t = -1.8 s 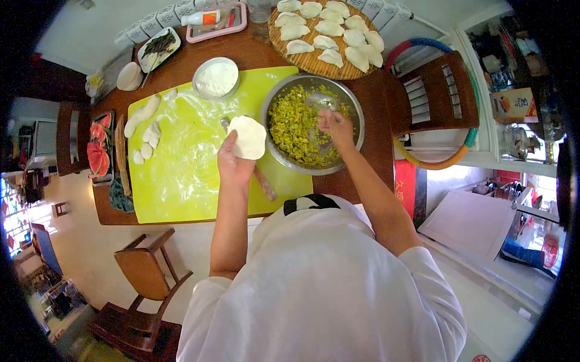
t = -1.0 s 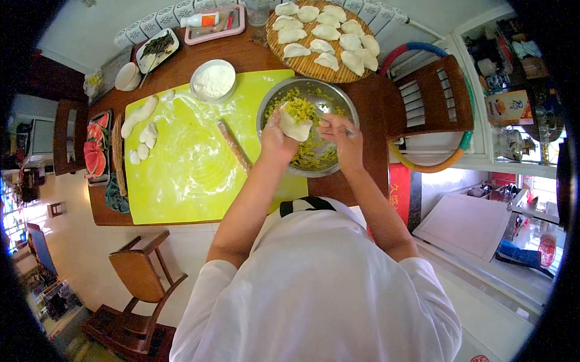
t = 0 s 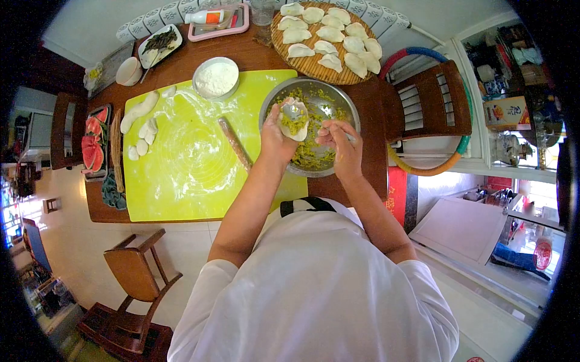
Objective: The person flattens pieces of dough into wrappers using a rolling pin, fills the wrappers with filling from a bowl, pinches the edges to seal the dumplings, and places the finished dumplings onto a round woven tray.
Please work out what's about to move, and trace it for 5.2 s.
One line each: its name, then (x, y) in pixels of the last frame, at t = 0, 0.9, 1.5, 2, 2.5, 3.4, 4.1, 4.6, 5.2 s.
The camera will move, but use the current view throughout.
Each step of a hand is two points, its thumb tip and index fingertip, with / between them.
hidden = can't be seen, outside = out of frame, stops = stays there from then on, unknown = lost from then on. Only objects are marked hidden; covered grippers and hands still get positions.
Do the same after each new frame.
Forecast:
dumpling wrapper dough: (294, 119) (285, 121) (296, 126) (304, 127) (300, 129) (305, 143) (305, 141) (308, 143) (313, 140)
metal spoon: (315, 122) (336, 133) (321, 152) hidden hidden hidden hidden hidden hidden
left hand: (275, 105)/(289, 99) (265, 107)/(278, 98) (278, 112)/(294, 104) (292, 117)/(303, 110) (313, 133)/(310, 119) (314, 157)/(308, 121) (311, 162)/(313, 124) (318, 158)/(318, 119) (335, 154)/(320, 113)
right hand: (334, 126)/(325, 125) (344, 134)/(336, 131) (318, 159)/(319, 145) (313, 142)/(317, 138) (311, 135)/(317, 129) (305, 152)/(313, 128) (302, 149)/(309, 108) (317, 142)/(311, 118) (331, 129)/(313, 127)

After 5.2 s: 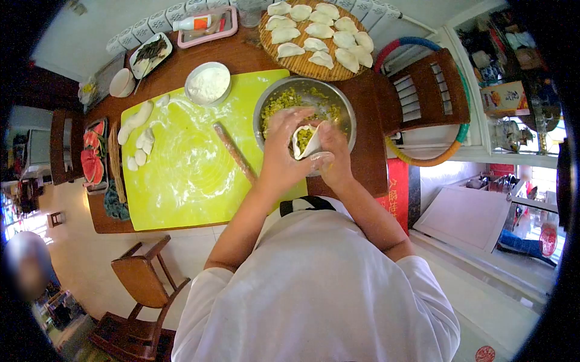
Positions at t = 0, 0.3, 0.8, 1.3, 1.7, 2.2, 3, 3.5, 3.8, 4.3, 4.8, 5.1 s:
dumpling wrapper dough: (305, 141) (304, 144) (306, 143) (307, 141) (304, 140) (307, 134) (304, 124) (310, 113) (374, 30) (355, 23) (361, 42) (361, 42)
left hand: (329, 154)/(310, 113) (322, 149)/(313, 117) (310, 135)/(312, 114) (304, 134)/(305, 112) (312, 133)/(297, 104) (313, 145)/(307, 113) (308, 134)/(307, 103) (312, 121)/(305, 85) (295, 117)/(288, 92) (269, 128)/(265, 117) (196, 147)/(189, 135) (148, 139)/(137, 137)
right hand: (323, 129)/(305, 128) (315, 133)/(301, 135) (317, 131)/(306, 138) (318, 128)/(305, 140) (319, 122)/(302, 132) (304, 136)/(306, 112) (308, 123)/(309, 112) (311, 115)/(306, 90) (368, 28)/(373, 20) (353, 24)/(356, 17) (369, 31)/(371, 25) (321, 151)/(320, 146)

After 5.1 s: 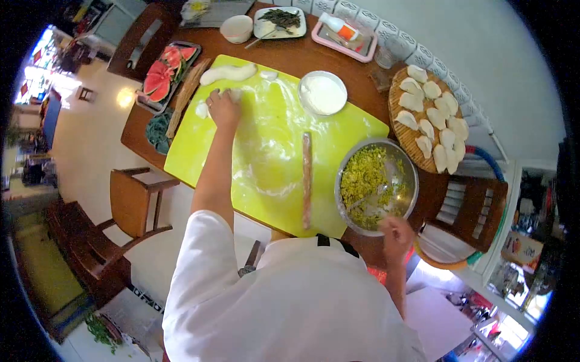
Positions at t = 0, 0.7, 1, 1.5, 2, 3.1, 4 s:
wooden rolling pin: (307, 180) (307, 180) (307, 181) (308, 178) (309, 162) (276, 189) (281, 158)
dumpling wrapper dough: (234, 95) (282, 134) (260, 141) (249, 140) (238, 140) (240, 138) (266, 160)
left hand: (235, 100)/(226, 90) (286, 136)/(285, 129) (272, 140)/(269, 122) (290, 148)/(284, 127) (232, 152)/(230, 130) (231, 132)/(227, 122) (263, 152)/(267, 144)
right hand: (384, 223)/(385, 219) (323, 237)/(322, 232) (313, 231)/(312, 227) (306, 218)/(307, 208) (301, 176)/(311, 162) (285, 200)/(282, 186) (276, 141)/(295, 130)

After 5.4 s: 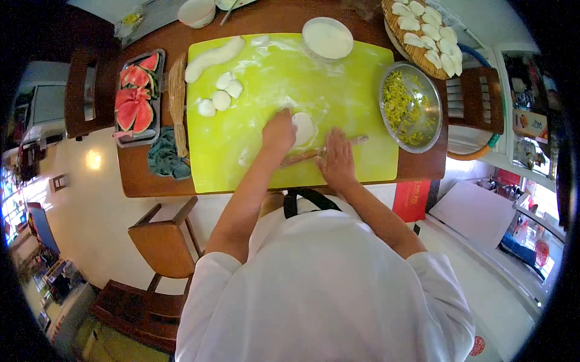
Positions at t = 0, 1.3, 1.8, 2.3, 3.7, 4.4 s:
metal spoon: (404, 118) (404, 118) (404, 118) (409, 116) (405, 119) (434, 116)
wooden rolling pin: (321, 151) (317, 142) (316, 136) (325, 123) stops
dumpling wrapper dough: (302, 129) (296, 130) (290, 115) (363, 116) (380, 124) (410, 106)
left hand: (294, 126)/(287, 118) (290, 129)/(283, 119) (283, 110)/(290, 102) (360, 119)/(363, 113) (378, 114)/(378, 108) (406, 91)/(410, 89)
right hand: (319, 157)/(331, 134) (311, 136)/(324, 113) (326, 142)/(330, 129) (411, 135)/(405, 128) (419, 117)/(409, 118) (451, 117)/(438, 111)

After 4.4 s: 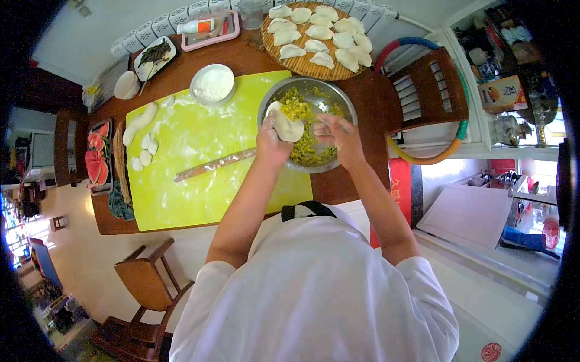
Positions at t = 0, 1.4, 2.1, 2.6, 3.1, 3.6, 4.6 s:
metal spoon: (313, 125) (310, 120) (329, 127) (307, 132) hidden hidden hidden
right hand: (331, 118)/(319, 117) (329, 126)/(320, 121) (337, 129)/(327, 128) (319, 151)/(309, 136) (298, 142)/(297, 117) (290, 156)/(288, 119) (298, 146)/(300, 140)

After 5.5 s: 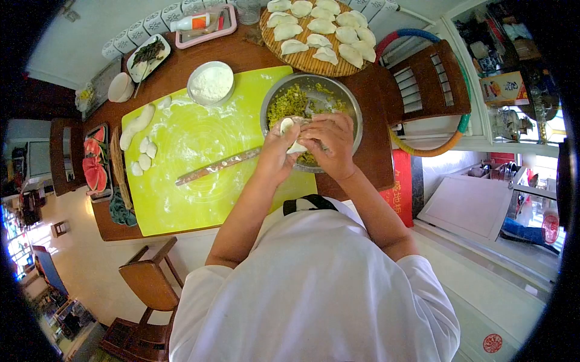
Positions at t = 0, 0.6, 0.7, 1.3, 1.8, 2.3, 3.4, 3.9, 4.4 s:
dumpling wrapper dough: (293, 135) (294, 140) (294, 141) (298, 141) (301, 140) (300, 137) (306, 142) (306, 138) (319, 122)
left hand: (297, 129)/(296, 120) (312, 157)/(305, 130) (310, 157)/(305, 130) (314, 156)/(307, 113) (313, 153)/(305, 123) (308, 154)/(300, 120) (312, 156)/(311, 121) (317, 155)/(314, 124) (328, 140)/(317, 106)
right hand: (302, 141)/(307, 138) (306, 142)/(313, 135) (305, 142)/(312, 131) (308, 145)/(315, 139) (312, 152)/(319, 132) (331, 129)/(334, 114) (302, 150)/(300, 115) (312, 142)/(304, 122) (323, 122)/(314, 111)

